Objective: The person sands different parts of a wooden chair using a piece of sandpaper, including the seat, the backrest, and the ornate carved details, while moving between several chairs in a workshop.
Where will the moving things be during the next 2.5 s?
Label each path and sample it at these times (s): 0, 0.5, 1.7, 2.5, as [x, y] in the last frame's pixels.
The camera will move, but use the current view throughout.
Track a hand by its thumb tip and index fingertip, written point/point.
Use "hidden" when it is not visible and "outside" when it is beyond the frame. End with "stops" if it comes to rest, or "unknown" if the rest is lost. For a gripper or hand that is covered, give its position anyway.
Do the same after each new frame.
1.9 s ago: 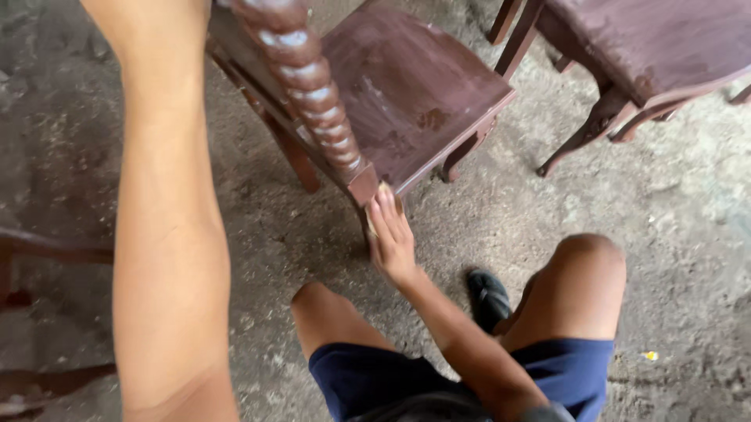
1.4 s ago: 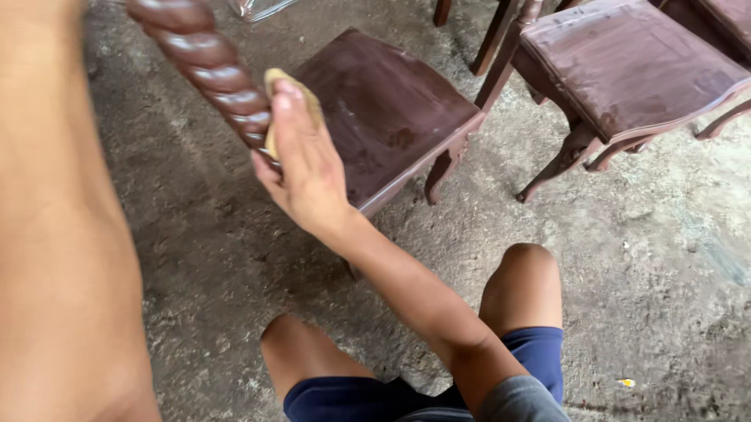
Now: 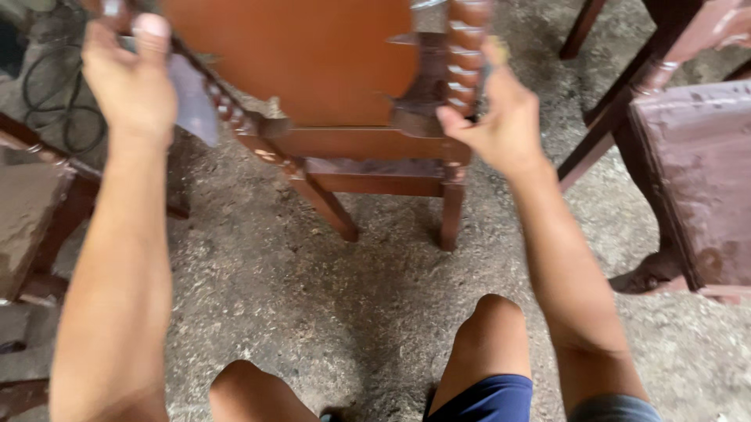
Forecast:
brown wooden chair with twisted posts: [346, 135] [403, 148] [355, 142] [302, 168]
yellow folded sandpaper: [495, 56] [613, 70] hidden outside
blue-grey sandpaper sheet: [191, 100] [237, 145] [253, 147] [150, 134]
left hand: [152, 10]/[134, 10] [224, 69]/[189, 54] [247, 79]/[205, 52] [171, 55]/outside
right hand: [445, 111]/[478, 48] [604, 102]/[633, 58] unknown

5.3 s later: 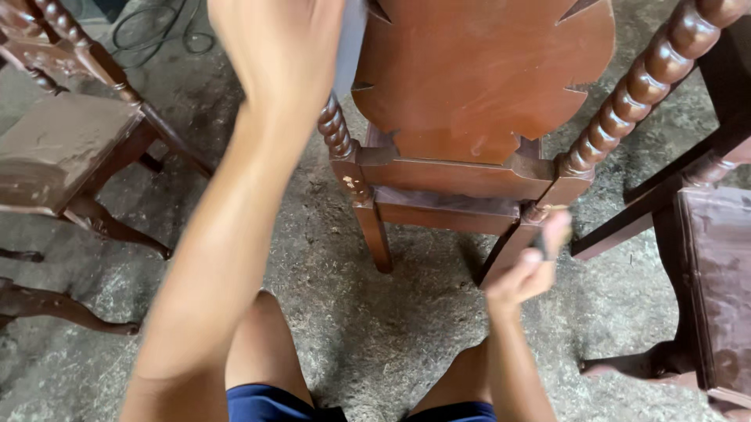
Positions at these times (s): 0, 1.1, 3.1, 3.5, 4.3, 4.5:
brown wooden chair with twisted posts: [458, 170] [425, 73] hidden [422, 46] [421, 43] [429, 44]
yellow folded sandpaper: [549, 232] [560, 63] [379, 96] [380, 79] [385, 104] [391, 88]
blue-grey sandpaper sheet: [351, 47] [343, 63] hidden [335, 54] [339, 52] [342, 52]
left hand: [322, 21]/[285, 8] [363, 5]/outside unknown
right hand: [527, 250]/[548, 214] [535, 55]/[563, 22] [367, 117]/[372, 90] [364, 100]/[374, 76] [373, 113]/[381, 88] [375, 111]/[385, 86]

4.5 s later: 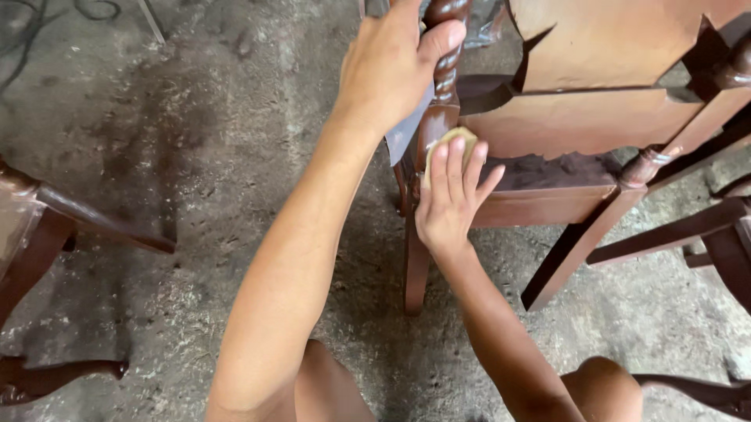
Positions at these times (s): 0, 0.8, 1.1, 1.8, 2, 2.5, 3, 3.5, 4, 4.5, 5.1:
brown wooden chair with twisted posts: [569, 123] [589, 124] [582, 135] [592, 114] [572, 114] [564, 125] [567, 137] [570, 132] [574, 119] [564, 112] [559, 110]
yellow folded sandpaper: [451, 152] [461, 126] [453, 108] [487, 131] [604, 139] [593, 102] [719, 156] [725, 196] [660, 144] [652, 148] [680, 129]
blue-grey sandpaper sheet: [406, 127] [407, 128] [411, 136] [445, 140] [442, 137] [440, 142] [445, 153] hidden hidden hidden hidden
left hand: [459, 33]/outside [455, 28]/[429, 4] [453, 44]/[432, 15] [466, 72]/[421, 37] [459, 75]/[421, 36] [454, 78]/[420, 44] [464, 83]/[416, 34] [614, 129]/[673, 95] [620, 135]/[674, 75] [612, 134]/[668, 72] [613, 133]/[669, 71]
right hand: [428, 182]/[443, 151] [430, 165]/[445, 132] [410, 164]/[418, 142] [467, 169]/[478, 142] [529, 166]/[555, 134] [555, 134]/[574, 101] [680, 178]/[730, 148] [677, 209]/[734, 187] [623, 160]/[660, 133] [618, 156]/[651, 131] [640, 134]/[680, 103]

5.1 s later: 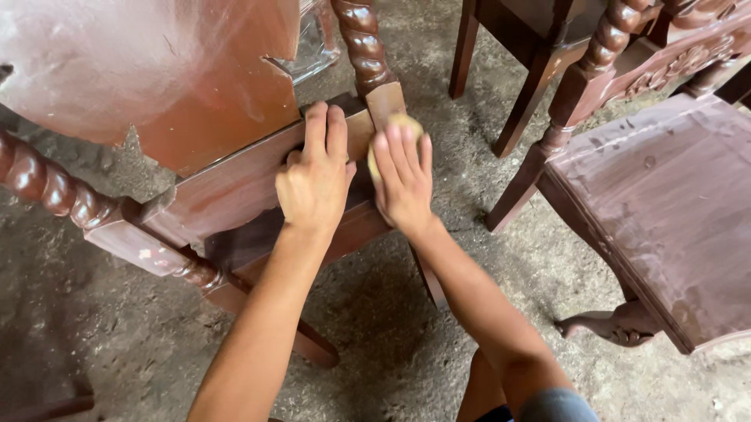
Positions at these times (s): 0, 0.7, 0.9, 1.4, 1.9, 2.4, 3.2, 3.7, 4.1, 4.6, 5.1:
brown wooden chair with twisted posts: [264, 178] [263, 174] [273, 175] [272, 190] [286, 175] [266, 195] [261, 180] [266, 180] [261, 175] stops
yellow folded sandpaper: [397, 141] [436, 202] [419, 160] [416, 166] [421, 156] [409, 166] [408, 216] [389, 211] [421, 222] [419, 236] [392, 208]
left hand: [347, 166]/[333, 108] [345, 160]/[330, 108] [349, 165]/[335, 112] [349, 168]/[334, 119] [355, 173]/[343, 128] [345, 162]/[330, 118] [331, 146]/[327, 114] [340, 156]/[329, 114] [338, 146]/[327, 104] stops
right hand: [372, 156]/[376, 122] [432, 209]/[429, 180] [412, 197]/[428, 165] [412, 176]/[426, 151] [413, 178]/[431, 153] [402, 186]/[417, 155] [407, 224]/[413, 200] [400, 231]/[398, 207] [407, 226]/[417, 220] [420, 231]/[424, 224] [390, 207]/[391, 199]

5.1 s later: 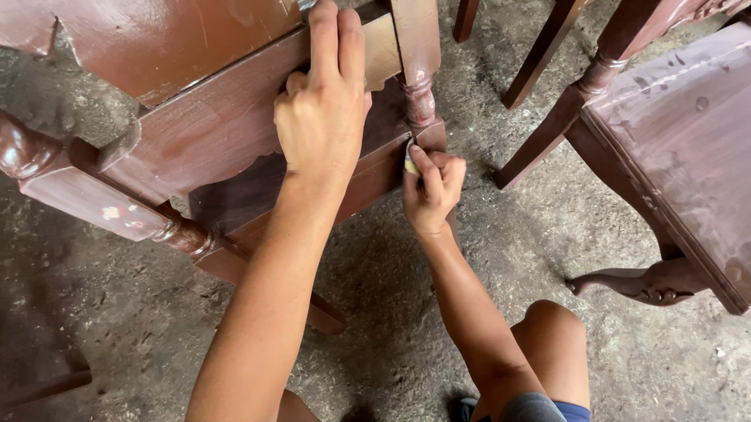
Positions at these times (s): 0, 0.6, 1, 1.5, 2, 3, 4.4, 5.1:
brown wooden chair with twisted posts: [258, 115] [259, 118] [253, 113] [259, 122] [255, 116] [270, 97] [270, 127] [260, 110]
yellow folded sandpaper: [413, 159] [411, 163] [406, 145] [407, 156] [413, 183] [423, 154] [283, 223] [342, 159]
left hand: [346, 76]/[338, 16] [339, 88]/[338, 24] [337, 73]/[334, 7] [340, 81]/[337, 22] [346, 84]/[335, 13] [289, 156]/[226, 128] [258, 258]/[173, 213] [248, 255]/[171, 209]
right hand: [410, 159]/[413, 148] [415, 154]/[410, 147] [414, 148]/[408, 138] [416, 155]/[407, 145] [420, 176]/[414, 165] [425, 167]/[419, 145] [286, 232]/[282, 219] [316, 190]/[316, 163]

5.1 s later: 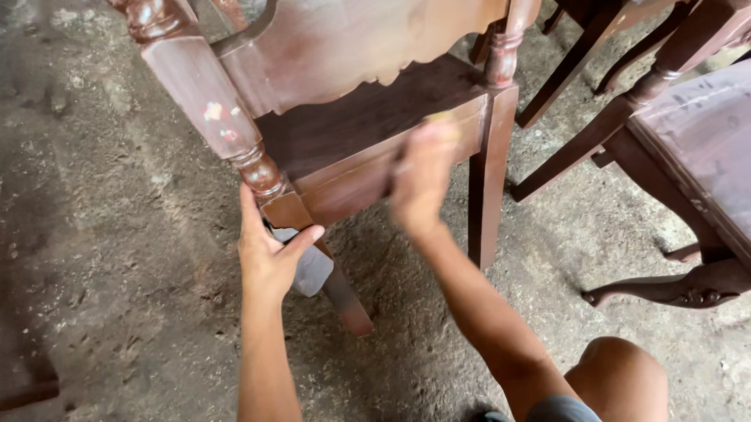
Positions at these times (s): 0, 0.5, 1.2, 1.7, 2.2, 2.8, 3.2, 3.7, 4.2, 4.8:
brown wooden chair with twisted posts: [364, 70] [376, 41] [378, 81] [367, 98] [375, 177] [390, 154] [379, 137] [364, 73] [357, 53] [361, 30]
yellow folded sandpaper: [437, 131] [394, 171] [337, 223] [334, 280] [346, 256] [342, 230] [354, 241] [371, 257] [402, 178] [408, 127]
blue-grey sandpaper sheet: [309, 265] [310, 262] [294, 276] [291, 262] [323, 239] [360, 213] [349, 220] [333, 231] [270, 217] [290, 198]
left hand: [323, 227]/[249, 169] [312, 226]/[240, 178] [270, 220]/[259, 189] [264, 209]/[255, 178] [297, 198]/[267, 181] [287, 179]/[244, 158] [283, 177]/[239, 160] [262, 177]/[227, 157] [271, 197]/[237, 160] [312, 183]/[247, 140]
right hand: [402, 164]/[408, 134] [425, 113]/[447, 59] [333, 263]/[326, 239] [319, 268]/[316, 249] [360, 284]/[345, 281] [354, 236]/[341, 227] [370, 228]/[373, 225] [380, 235]/[363, 240] [404, 184]/[386, 162] [412, 152]/[407, 128]

